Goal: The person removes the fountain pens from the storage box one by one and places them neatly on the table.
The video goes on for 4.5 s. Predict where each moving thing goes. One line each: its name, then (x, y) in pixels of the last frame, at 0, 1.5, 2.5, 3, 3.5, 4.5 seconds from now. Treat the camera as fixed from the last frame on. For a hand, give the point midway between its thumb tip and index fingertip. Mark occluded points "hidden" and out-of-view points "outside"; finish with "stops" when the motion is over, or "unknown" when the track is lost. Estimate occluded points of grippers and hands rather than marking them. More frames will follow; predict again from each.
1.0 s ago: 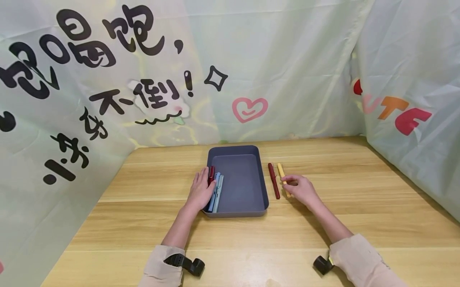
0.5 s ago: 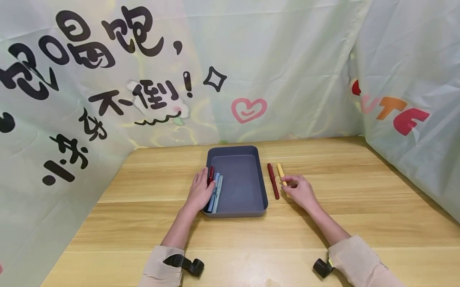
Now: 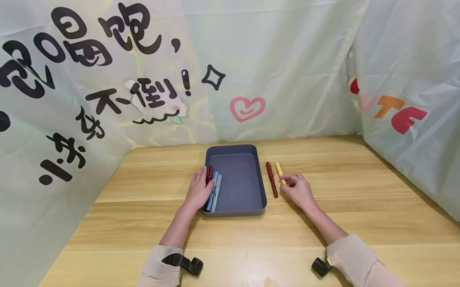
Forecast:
right hand: (286, 183) (285, 184) (286, 183) (285, 179) (268, 177) (225, 191)

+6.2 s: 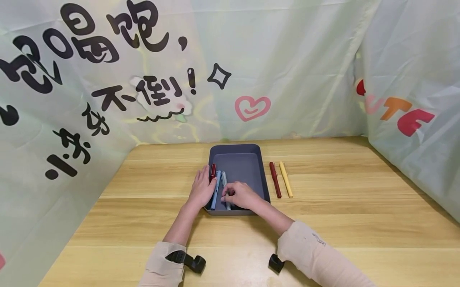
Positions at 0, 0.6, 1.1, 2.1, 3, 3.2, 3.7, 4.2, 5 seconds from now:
gray-green fountain pen: (226, 190) (228, 189) (231, 189) (234, 188) (239, 183) (242, 181) (252, 176) (264, 174) (280, 171)
right hand: (226, 200) (228, 199) (233, 194) (235, 193) (241, 189) (244, 188) (255, 184) (268, 180) (284, 178)

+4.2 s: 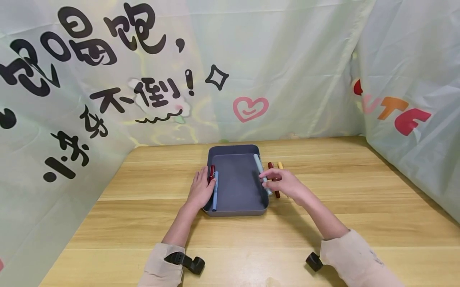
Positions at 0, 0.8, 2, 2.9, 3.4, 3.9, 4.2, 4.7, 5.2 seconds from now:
gray-green fountain pen: (262, 175) (279, 171) (297, 171) (297, 177) stops
right hand: (266, 181) (282, 179) (300, 178) (300, 182) stops

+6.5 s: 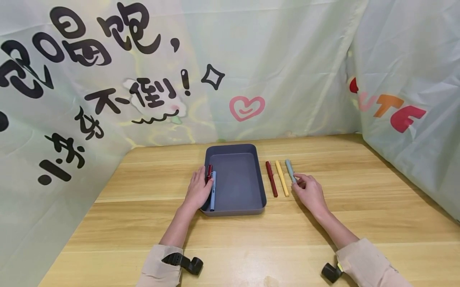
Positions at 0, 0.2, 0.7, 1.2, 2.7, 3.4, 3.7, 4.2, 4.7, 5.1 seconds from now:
blue fountain pen: (213, 191) (213, 191) (213, 191) (213, 191) (213, 191) (213, 190) (216, 190) (219, 188) stops
right hand: (299, 180) (299, 180) (297, 176) (278, 174) (218, 187) (214, 197) (217, 196) (219, 198) (220, 197) (222, 193)

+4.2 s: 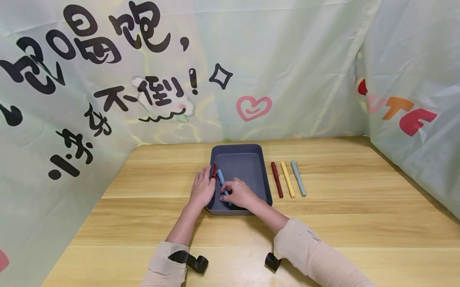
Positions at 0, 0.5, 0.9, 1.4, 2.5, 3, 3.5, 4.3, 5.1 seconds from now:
blue fountain pen: (224, 187) (225, 187) (227, 186) (229, 185) (245, 176) (254, 174) (266, 172) (282, 170) (299, 169)
right hand: (224, 197) (226, 196) (228, 193) (232, 190) (248, 182) (259, 180) (272, 176) (288, 175) (304, 174)

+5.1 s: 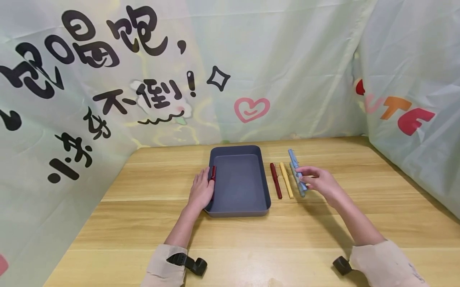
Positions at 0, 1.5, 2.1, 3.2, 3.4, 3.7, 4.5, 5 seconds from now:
blue fountain pen: (298, 170) (308, 175) stops
right hand: (302, 174) (314, 178) (313, 179) (313, 181) stops

